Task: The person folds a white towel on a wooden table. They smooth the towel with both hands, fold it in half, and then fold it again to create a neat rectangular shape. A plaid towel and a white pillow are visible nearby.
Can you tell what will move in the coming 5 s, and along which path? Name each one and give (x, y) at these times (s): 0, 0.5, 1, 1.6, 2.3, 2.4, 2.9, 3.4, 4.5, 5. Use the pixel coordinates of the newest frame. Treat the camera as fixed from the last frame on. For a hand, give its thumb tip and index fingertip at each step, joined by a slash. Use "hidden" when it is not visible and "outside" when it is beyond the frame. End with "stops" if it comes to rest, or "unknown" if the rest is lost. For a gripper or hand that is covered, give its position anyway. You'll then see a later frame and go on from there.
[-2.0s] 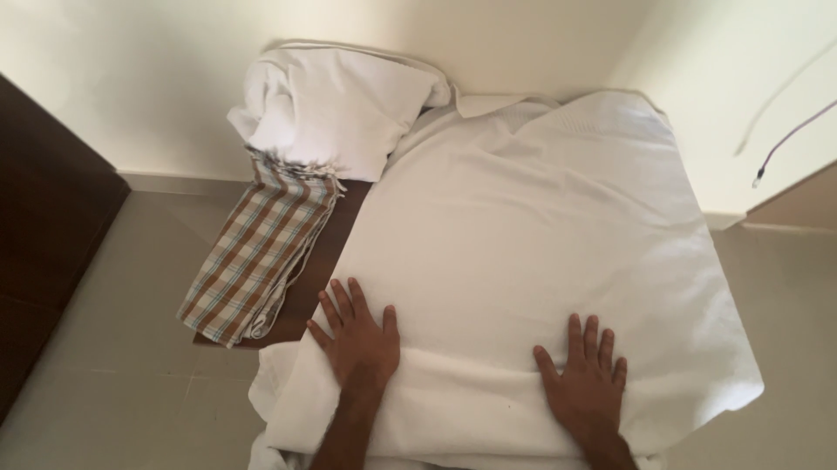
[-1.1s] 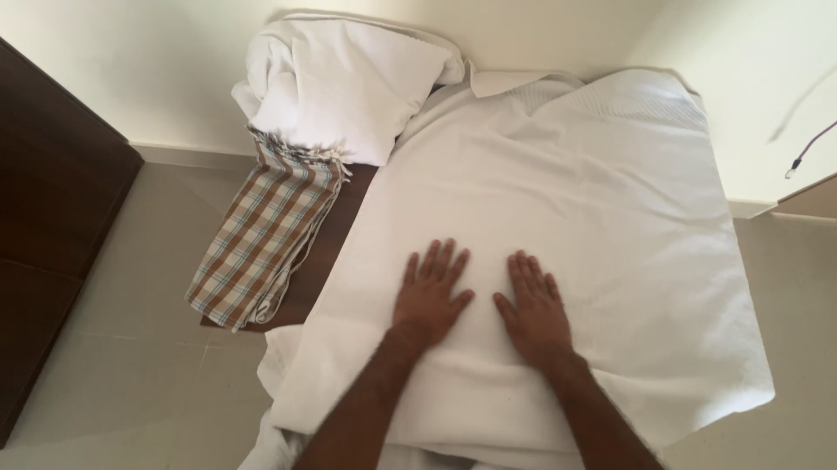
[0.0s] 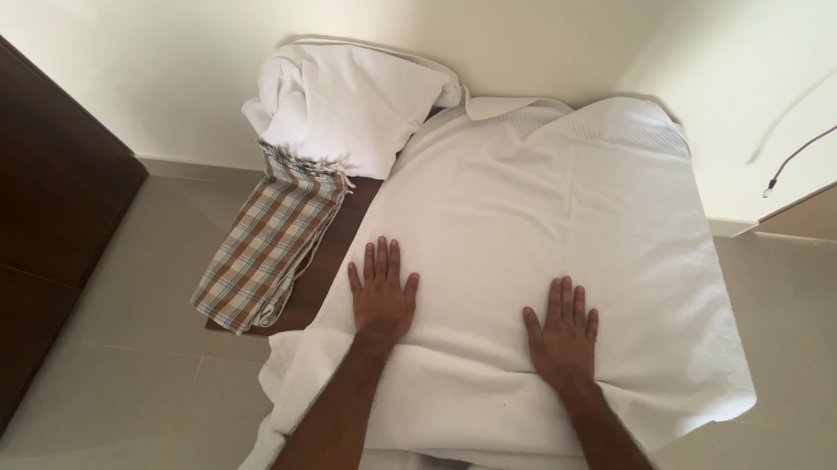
white towel with ribbed border: (517, 292) (516, 304) (519, 319) (525, 336) (523, 346) (524, 348) (520, 352) (512, 368) (507, 328) (508, 319)
left hand: (415, 275)/(393, 242) (415, 288)/(392, 254) (414, 309)/(388, 270) (412, 348)/(376, 306) (377, 360)/(377, 356) (369, 351)/(368, 348) (364, 366)/(362, 361) (337, 394)/(332, 391) (421, 282)/(408, 246) (420, 279)/(398, 243)
right hand: (528, 312)/(560, 281) (528, 322)/(562, 291) (534, 348)/(567, 317) (551, 377)/(567, 366) (558, 374)/(567, 383) (557, 375)/(565, 383) (541, 392)/(565, 383) (541, 423)/(574, 419) (536, 284)/(564, 255) (535, 273)/(563, 242)

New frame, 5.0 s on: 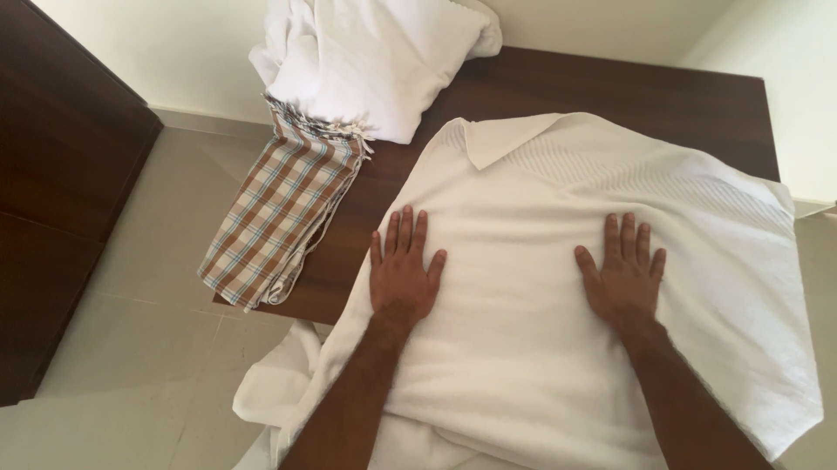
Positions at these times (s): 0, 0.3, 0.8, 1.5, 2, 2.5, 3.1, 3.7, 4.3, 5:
white towel with ribbed border: (543, 303) (546, 308) (546, 288) (558, 299) (554, 321) (552, 328) (549, 328) (547, 336) (554, 331) (559, 324)
left hand: (443, 252)/(420, 211) (435, 252)/(412, 210) (433, 247)/(409, 206) (422, 240)/(398, 199) (496, 323)/(484, 270) (427, 290)/(399, 247) (404, 278)/(357, 249) (484, 336)/(472, 277) (427, 290)/(398, 247) (432, 287)/(412, 245)
right hand: (578, 251)/(614, 216) (576, 265)/(615, 233) (615, 231)/(657, 201) (582, 294)/(632, 261) (510, 329)/(538, 278) (535, 318)/(575, 278) (575, 320)/(627, 293) (508, 363)/(535, 303) (545, 332)/(590, 290) (582, 310)/(632, 278)

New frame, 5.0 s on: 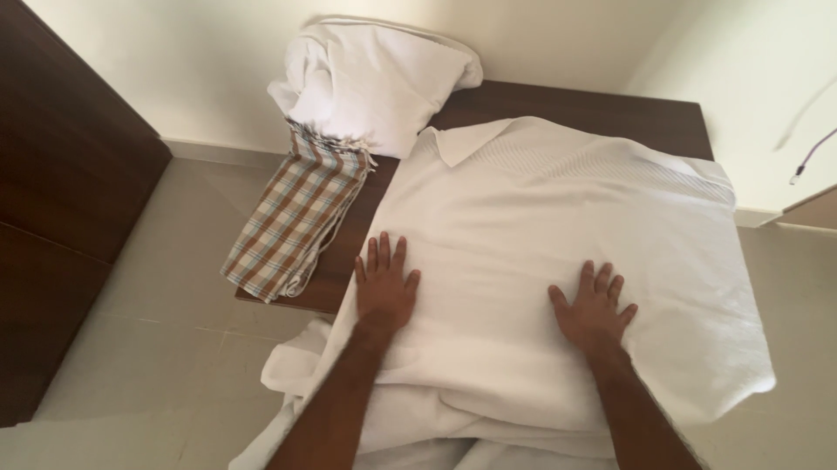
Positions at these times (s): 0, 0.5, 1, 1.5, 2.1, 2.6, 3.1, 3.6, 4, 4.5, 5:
white towel with ribbed border: (530, 300) (526, 282) (525, 284) (525, 296) (530, 314) (531, 322) (530, 315) (537, 312) (548, 304) (565, 283) (550, 295)
left hand: (421, 272)/(404, 238) (460, 260)/(454, 223) (440, 248)/(424, 212) (440, 262)/(419, 224) (441, 291)/(409, 252) (442, 310)/(399, 269) (421, 305)/(393, 269) (425, 305)/(397, 271) (463, 277)/(452, 252) (450, 183)/(432, 144) (474, 257)/(461, 219)
right hand: (550, 290)/(589, 262) (500, 267)/(516, 231) (531, 260)/(559, 232) (531, 278)/(565, 248) (531, 302)/(568, 269) (525, 317)/(567, 284) (525, 324)/(572, 292) (527, 326)/(581, 303) (530, 272)/(549, 250) (510, 274)/(526, 241) (515, 275)/(528, 243)

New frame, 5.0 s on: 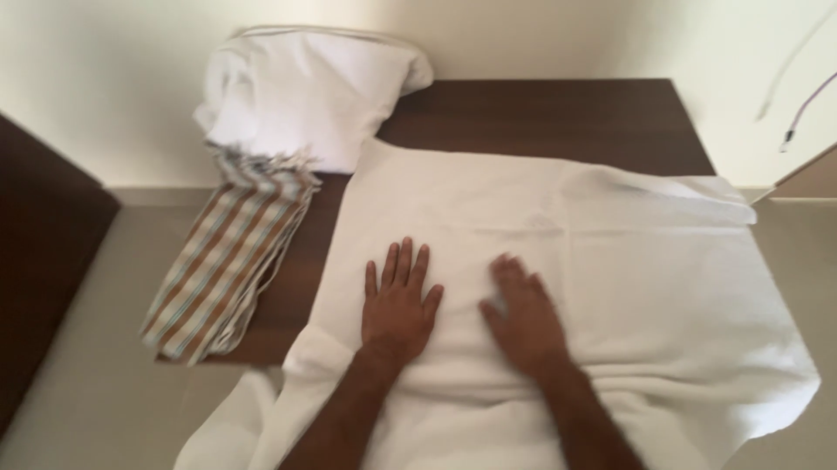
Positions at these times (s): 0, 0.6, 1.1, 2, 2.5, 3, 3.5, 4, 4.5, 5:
white towel with ribbed border: (530, 324) (521, 337) (516, 327) (504, 333) (507, 337) (506, 328) (500, 327) (506, 330) (496, 329) (507, 332)
left hand: (439, 289)/(419, 246) (390, 282)/(353, 253) (452, 296)/(441, 256) (429, 285)/(409, 249) (450, 301)/(440, 259) (418, 275)/(388, 240) (436, 283)/(423, 246) (408, 271)/(376, 240) (373, 268)/(332, 242) (423, 284)/(388, 244)
right hand: (489, 304)/(500, 265) (541, 285)/(576, 256) (482, 296)/(499, 253) (513, 277)/(535, 247) (482, 306)/(499, 262) (517, 262)/(542, 225) (454, 297)/(456, 253) (483, 274)/(506, 233) (518, 263)/(552, 233) (506, 277)/(534, 238)

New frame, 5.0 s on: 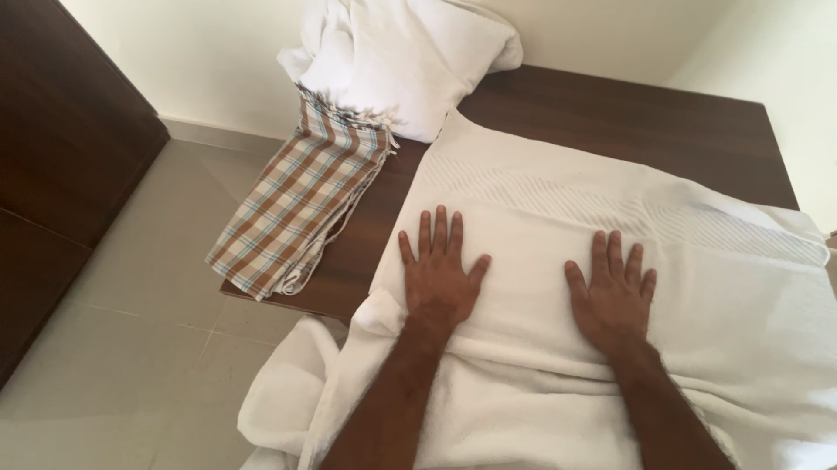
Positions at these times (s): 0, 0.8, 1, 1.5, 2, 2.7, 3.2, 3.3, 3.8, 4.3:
white towel with ribbed border: (562, 321) (564, 348) (558, 341) (551, 292) (553, 261) stops
left hand: (487, 257)/(457, 212) (495, 341)/(434, 267) (502, 288)/(459, 238) (499, 202)/(480, 168) (451, 176)/(414, 152) (506, 188)/(482, 157) (467, 171)/(438, 147) (460, 169)/(430, 147) (517, 193)/(508, 168) (499, 186)/(477, 157)
right hand: (569, 267)/(603, 234) (558, 326)/(601, 283) (553, 301)/(590, 265) (539, 221)/(559, 187) (593, 200)/(623, 184) (529, 202)/(547, 174) (540, 201)/(564, 176) (547, 199)/(572, 178) (521, 202)/(525, 175) (551, 198)/(571, 176)

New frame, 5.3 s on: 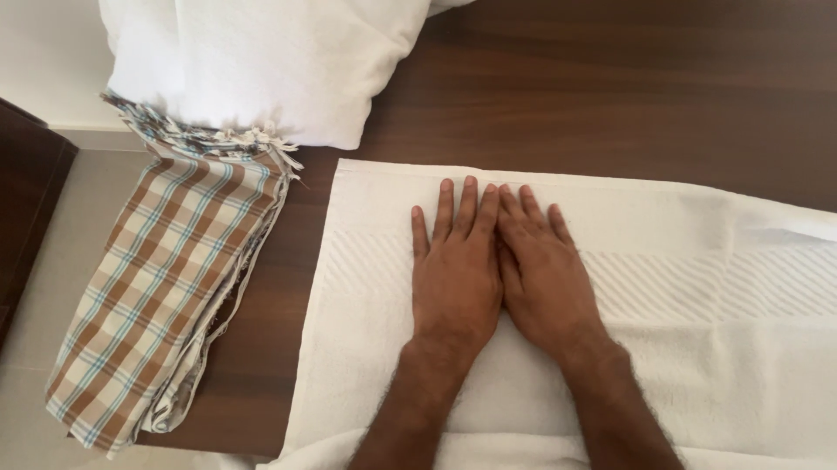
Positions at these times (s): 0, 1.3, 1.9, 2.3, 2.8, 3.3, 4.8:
white towel with ribbed border: (556, 339) (562, 351) (567, 384) (585, 387) (598, 373) (571, 377) (553, 359)
left hand: (496, 238)/(482, 188) (416, 227)/(372, 182) (364, 265)/(320, 226) (397, 254)/(377, 198) (471, 275)/(461, 227) (463, 290)/(443, 222) (524, 259)/(497, 202)
right hand: (499, 241)/(496, 195) (461, 262)/(504, 205) (408, 311)/(449, 242) (357, 345)/(374, 267) (510, 359)/(484, 340) (641, 237)/(676, 183) (591, 226)/(630, 168)

